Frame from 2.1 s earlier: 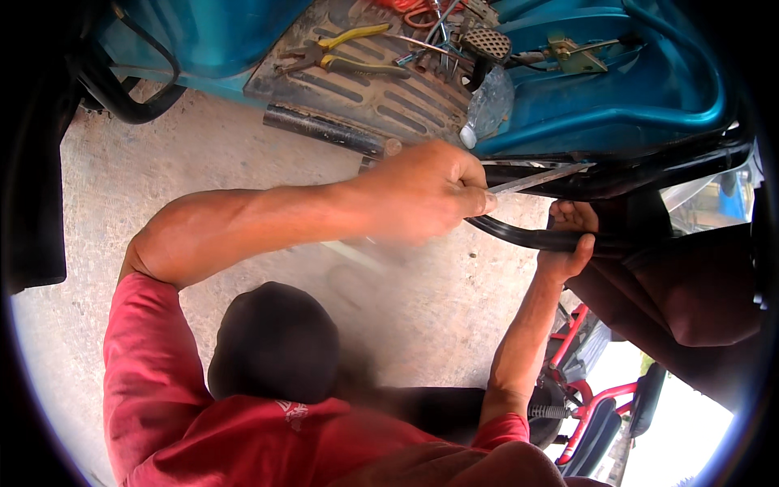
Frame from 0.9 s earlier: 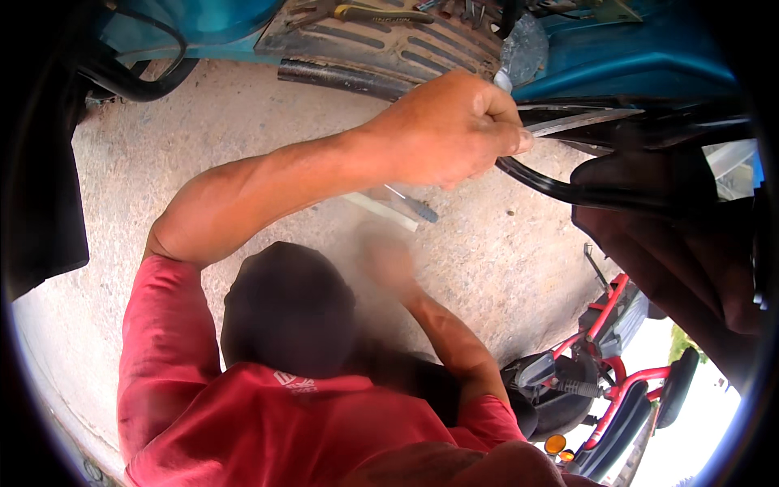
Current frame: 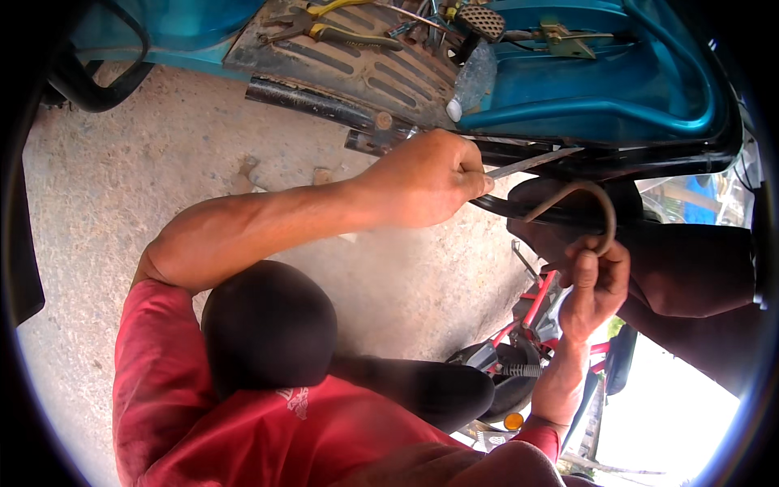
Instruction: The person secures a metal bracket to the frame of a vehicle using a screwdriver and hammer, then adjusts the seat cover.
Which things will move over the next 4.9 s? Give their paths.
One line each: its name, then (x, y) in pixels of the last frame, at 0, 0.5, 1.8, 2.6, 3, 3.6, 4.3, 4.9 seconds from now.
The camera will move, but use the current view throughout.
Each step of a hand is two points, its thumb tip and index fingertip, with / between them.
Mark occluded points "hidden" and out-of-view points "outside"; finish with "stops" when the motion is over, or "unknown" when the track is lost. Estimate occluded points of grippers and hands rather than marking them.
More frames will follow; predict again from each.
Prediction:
long red-handled screwdriver: (505, 170) (503, 156) (498, 184) (485, 178) (480, 176) (481, 179) (472, 161) (454, 111)
rusty U-bolt: (589, 187) (626, 132) (615, 132) (565, 140) (561, 141) (572, 152) (563, 165) (552, 163)
left hand: (490, 182)/(471, 189) (488, 164)/(467, 173) (489, 207)/(470, 219) (475, 197)/(462, 201) (471, 195)/(458, 199) (468, 198)/(458, 200) (463, 171)/(450, 176) (446, 110)/(428, 116)
right hand: (579, 249)/(583, 236) (618, 198)/(627, 189) (604, 192)/(614, 186) (549, 182)/(560, 189) (546, 181)/(556, 190) (554, 186)/(560, 193) (557, 217)/(566, 208) (557, 228)/(563, 222)

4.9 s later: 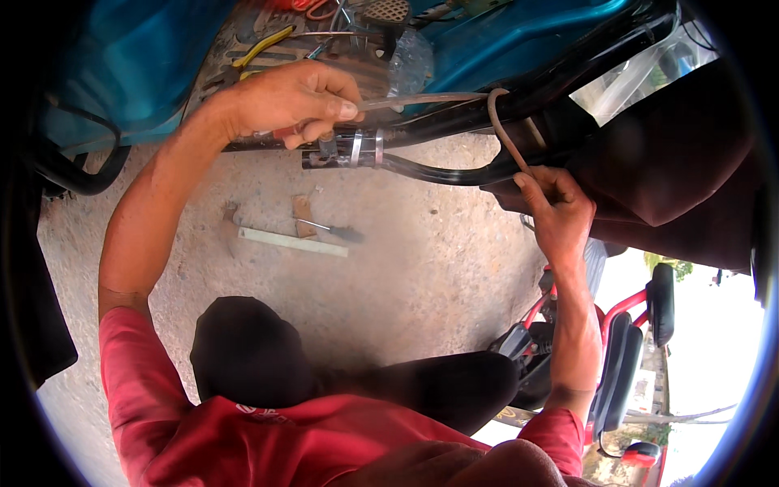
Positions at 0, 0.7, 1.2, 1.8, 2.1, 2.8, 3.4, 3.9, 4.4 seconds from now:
long red-handled screwdriver: (380, 103) (338, 361) stops
rusty U-bolt: (495, 116) (490, 122) (494, 134) (489, 127) (488, 125) (488, 125) (505, 135) (510, 142) hidden
brown fabric vehicle cover: (663, 164) (663, 164) (639, 196) (614, 209) (604, 198) (588, 185) stops
left hand: (354, 105)/(348, 117) (357, 292)/(358, 271) (494, 95)/(485, 115) (485, 91)/(483, 111) (480, 89)/(480, 109) (483, 92)/(483, 113) (493, 89)/(495, 116) (505, 101)/(507, 123) (504, 109)/(504, 129)
right hand: (524, 179)/(532, 171) (523, 178)/(529, 170) (560, 172)/(557, 163) (594, 153)/(597, 133) (522, 184)/(537, 141) (516, 164)/(528, 135) (532, 172)/(547, 136) (444, 205)/(457, 189) (309, 250)/(306, 224)

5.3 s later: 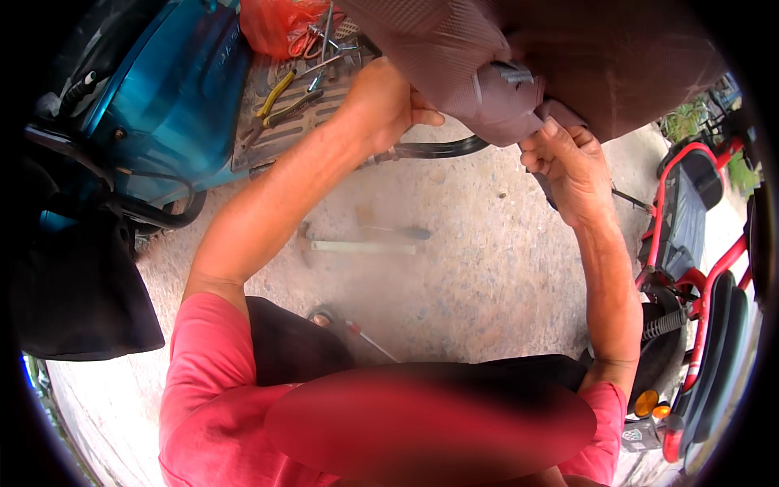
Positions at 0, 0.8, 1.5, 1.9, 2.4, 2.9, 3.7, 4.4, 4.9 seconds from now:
rusty U-bolt: hidden (448, 83) (448, 82) (448, 82) (449, 83) (447, 87) (448, 87) (447, 89) (469, 85)
brown fabric vehicle cover: (536, 61) outside outside outside outside outside outside outside outside
left hand: (427, 55)/(447, 67) (424, 53)/(436, 71) (427, 53)/(438, 73) (428, 53)/(439, 73) (429, 53)/(439, 72) (414, 55)/(426, 75) (412, 55)/(425, 74) (410, 52)/(422, 74) (447, 6)/outside
right hand: (543, 123)/(530, 134) outside unknown

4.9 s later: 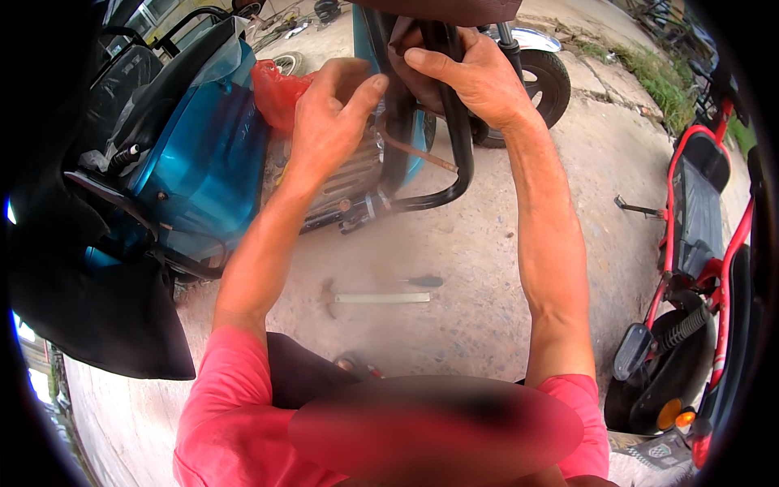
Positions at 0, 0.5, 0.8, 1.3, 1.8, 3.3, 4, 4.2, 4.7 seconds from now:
rusty U-bolt: (399, 145) (399, 145) (399, 145) (399, 145) (379, 153) (403, 151) stops
brown fabric vehicle cover: (424, 43) (425, 20) (416, 25) (353, 64) (324, 86) (377, 77) (327, 83) stops
left hand: (382, 82)/(368, 76) (408, 57)/(390, 68) (349, 6)/(360, 18) outside (358, 127)/(351, 132) (371, 72)/(364, 63) (404, 120)/(380, 107) (407, 101)/(377, 81) (421, 71)/(403, 56)
right hand: (408, 55)/(414, 41) (405, 48)/(419, 37) (420, 44)/(448, 17) (411, 75)/(435, 58) (424, 69)/(437, 66) (449, 112)/(444, 114) (468, 82)/(444, 94) (470, 81)/(446, 91) (449, 163)/(460, 105)

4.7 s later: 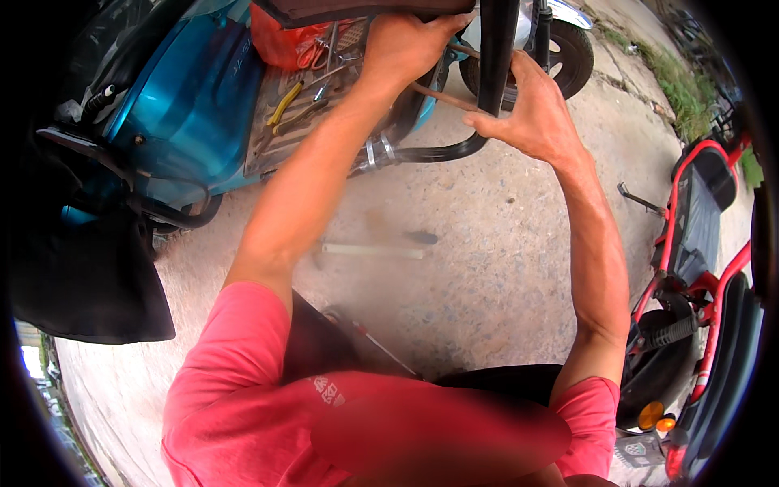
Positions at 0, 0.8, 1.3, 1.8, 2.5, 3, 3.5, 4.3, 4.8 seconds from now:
rusty U-bolt: (433, 95) (431, 90) (429, 74) (442, 83) (478, 101) (461, 93) (445, 86) (438, 83) (438, 83)
rusty metal bracket: (379, 225) (379, 225) (379, 225) (379, 225) (379, 225) (379, 225) (398, 237) (507, 100) (507, 96)
brown fabric vehicle cover: (353, 9) (324, 24) stops
left hand: (458, 14)/outside (410, 61)/(418, 98) (404, 46)/(428, 79) (406, 51)/(433, 78) (408, 44)/(438, 71) (413, 46)/(443, 71) (411, 51)/(436, 76) stops
right hand: (475, 117)/(494, 58) (477, 111)/(504, 71) (473, 101)/(494, 72) (480, 122)/(503, 62) (464, 198)/(470, 191) (390, 248)/(384, 243) (407, 226)/(403, 231) (543, 79)/(517, 67) (544, 70)/(513, 63)

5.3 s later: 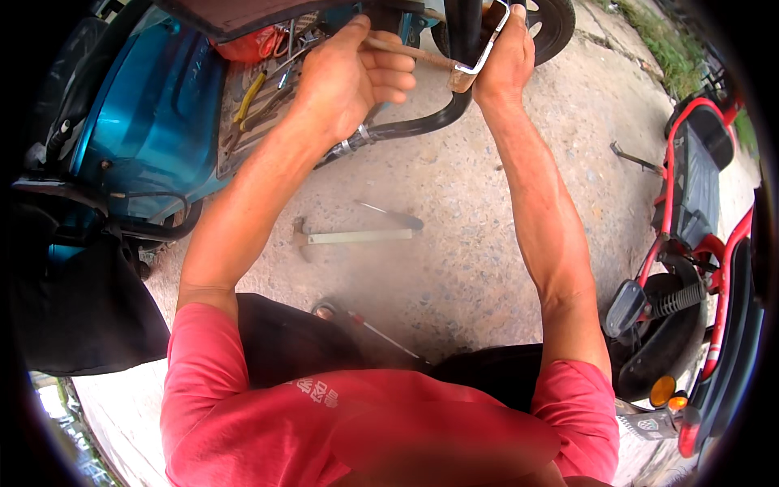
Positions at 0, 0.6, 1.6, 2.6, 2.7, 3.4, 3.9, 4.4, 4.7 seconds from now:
rusty U-bolt: (397, 49) (382, 46) (379, 46) (361, 46) (361, 46) (363, 53) (372, 54) stops
rusty metal bracket: (482, 51) (464, 57) (457, 50) (445, 47) (441, 47) (474, 37) (500, 72) (501, 87) (497, 103)
left hand: (360, 21)/(393, 42) (350, 23)/(380, 42) (352, 24)/(382, 42) (339, 22)/(363, 41) (339, 22)/(362, 41) (337, 22)/(362, 44) (342, 23)/(367, 45) stops
right hand: (520, 10)/(480, 14) (525, 4)/(482, 10) (509, 15)/(480, 25) (489, 12)/(458, 18) (486, 8)/(461, 13) (450, 49)/(473, 12) (507, 39)/(480, 30) (513, 58)/(479, 56) (507, 74)/(477, 77)

